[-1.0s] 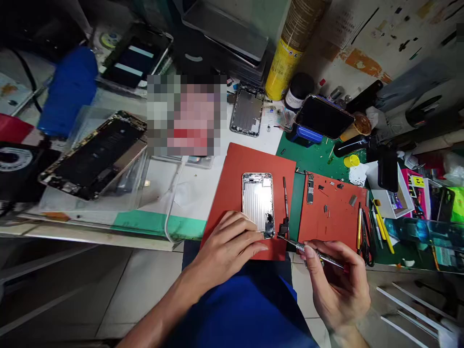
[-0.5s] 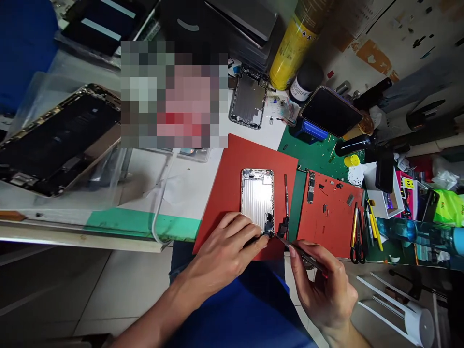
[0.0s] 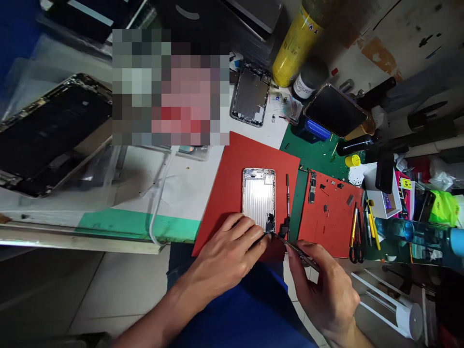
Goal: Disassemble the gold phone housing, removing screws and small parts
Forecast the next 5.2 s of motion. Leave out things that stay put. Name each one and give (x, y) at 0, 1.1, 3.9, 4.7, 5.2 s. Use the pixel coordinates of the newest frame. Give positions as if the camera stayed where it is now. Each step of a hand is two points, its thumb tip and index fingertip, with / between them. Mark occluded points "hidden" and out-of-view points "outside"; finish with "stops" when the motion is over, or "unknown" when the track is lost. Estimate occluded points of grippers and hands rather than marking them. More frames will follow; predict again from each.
red-capped precision screwdriver: (302, 255) (293, 251) (348, 235) stops
left hand: (260, 243)/(267, 239) (259, 244)/(257, 251) unknown
right hand: (294, 248)/(300, 244) (293, 250)/(292, 238) (285, 234)/(286, 219) (284, 216)/(279, 216) (282, 215)/(277, 220)

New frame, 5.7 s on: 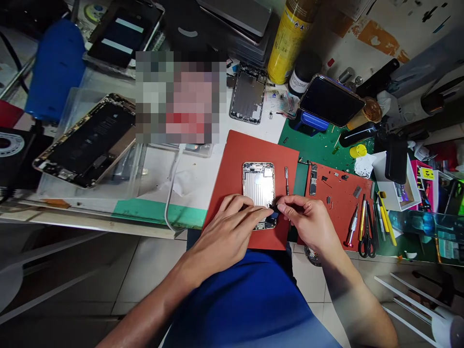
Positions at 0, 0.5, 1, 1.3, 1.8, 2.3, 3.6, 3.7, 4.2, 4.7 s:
left hand: (249, 222)/(275, 213) (246, 223)/(276, 216) (246, 222)/(273, 216) (248, 222)/(273, 215) (259, 226)/(266, 225) (263, 230)/(274, 222) (261, 225)/(275, 219) (261, 225)/(275, 219) (261, 224)/(277, 219) (255, 222)/(282, 221)
right hand: (279, 204)/(277, 212) (280, 202)/(276, 208) (277, 205)/(274, 213) (276, 208)/(271, 211) (277, 213)/(267, 206) (278, 213)/(270, 204) (292, 208)/(282, 203) (298, 212)/(289, 207) (317, 224)/(311, 226) (360, 230)/(353, 230)

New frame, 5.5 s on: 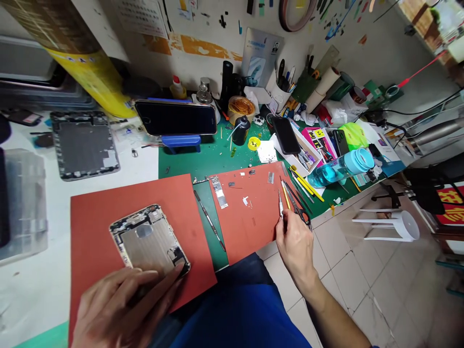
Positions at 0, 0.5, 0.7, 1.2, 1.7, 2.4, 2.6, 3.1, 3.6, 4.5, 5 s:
gold phone housing: (150, 249) (150, 250) (149, 250) (147, 250) (137, 260) (132, 262) (133, 263) (131, 263) (135, 263) stops
red-capped precision screwdriver: (281, 208) (298, 214) (296, 216) (288, 220) (213, 264) (210, 273) (207, 276) (204, 285) (204, 289) (198, 279) (200, 279)
left hand: (165, 283)/(180, 272) (166, 283)/(181, 272) (166, 284)/(182, 272) (161, 289)/(169, 269) (160, 298)/(158, 291) (147, 302)/(155, 303) (150, 301)/(156, 303) (149, 301)/(155, 304) (151, 300)/(153, 307) (157, 297)/(155, 303) (152, 300)/(156, 304)
right hand: (283, 219)/(280, 213) (295, 209)/(301, 204) (290, 215)/(302, 209) (285, 220)/(298, 215) (204, 265)/(224, 248) (196, 278)/(219, 259) (193, 282)/(214, 266) (192, 293)/(205, 281) (188, 300)/(208, 284) (187, 286)/(202, 273) (188, 284)/(205, 270)

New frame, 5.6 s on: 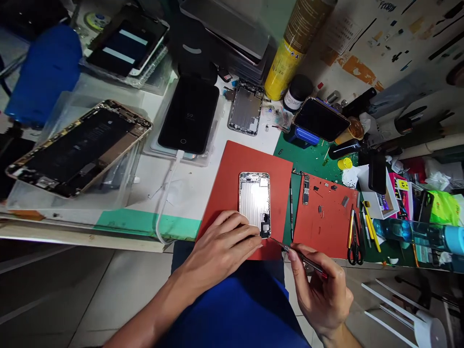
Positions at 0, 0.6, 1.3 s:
right hand: (291, 258)/(307, 251) (290, 255)/(302, 250) (286, 252)/(285, 249)

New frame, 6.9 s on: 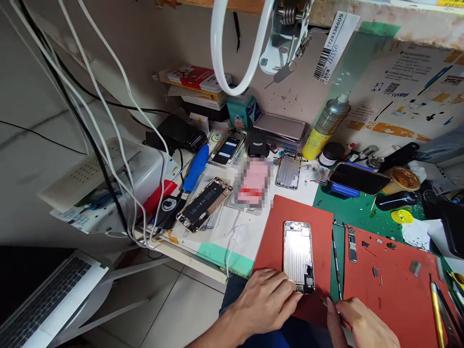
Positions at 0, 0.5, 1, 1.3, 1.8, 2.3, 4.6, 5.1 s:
gold phone housing: (299, 255) (298, 254) (299, 253) (299, 253) (299, 250) (300, 251) (301, 247) (303, 247)
red-capped precision screwdriver: hidden hidden (338, 308) (336, 307) (337, 304) outside (438, 324) (430, 312)
small black speaker module: (310, 279) (310, 279) (310, 279) (310, 279) (310, 279) (310, 279) (311, 268) (312, 267)
left hand: (297, 294)/(293, 296) (300, 292)/(294, 293) (294, 287)/(295, 292) (294, 286)/(296, 291) (294, 283)/(296, 290) (295, 289)/(298, 292) (296, 286)/(321, 281) (297, 286)/(323, 283)

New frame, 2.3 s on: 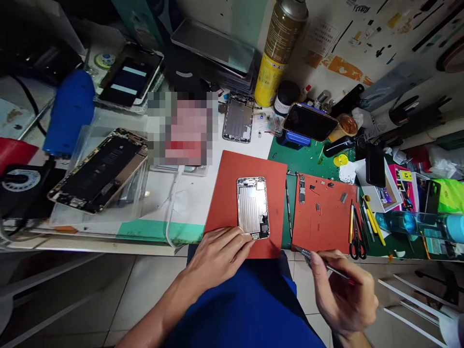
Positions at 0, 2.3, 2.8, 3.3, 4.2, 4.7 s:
red-capped precision screwdriver: (320, 263) (350, 232) (347, 226) (345, 222) hidden hidden
left hand: (248, 241)/(251, 243) (250, 239)/(272, 228) (251, 238)/(274, 229) (253, 239)/(272, 228) (257, 236)/(271, 225) (257, 238)/(267, 228)
right hand: (311, 256)/(324, 262) (352, 238)/(346, 232) (358, 236)/(349, 226) (344, 231)/(341, 223) (332, 206)/(325, 209) (318, 202)/(318, 205)

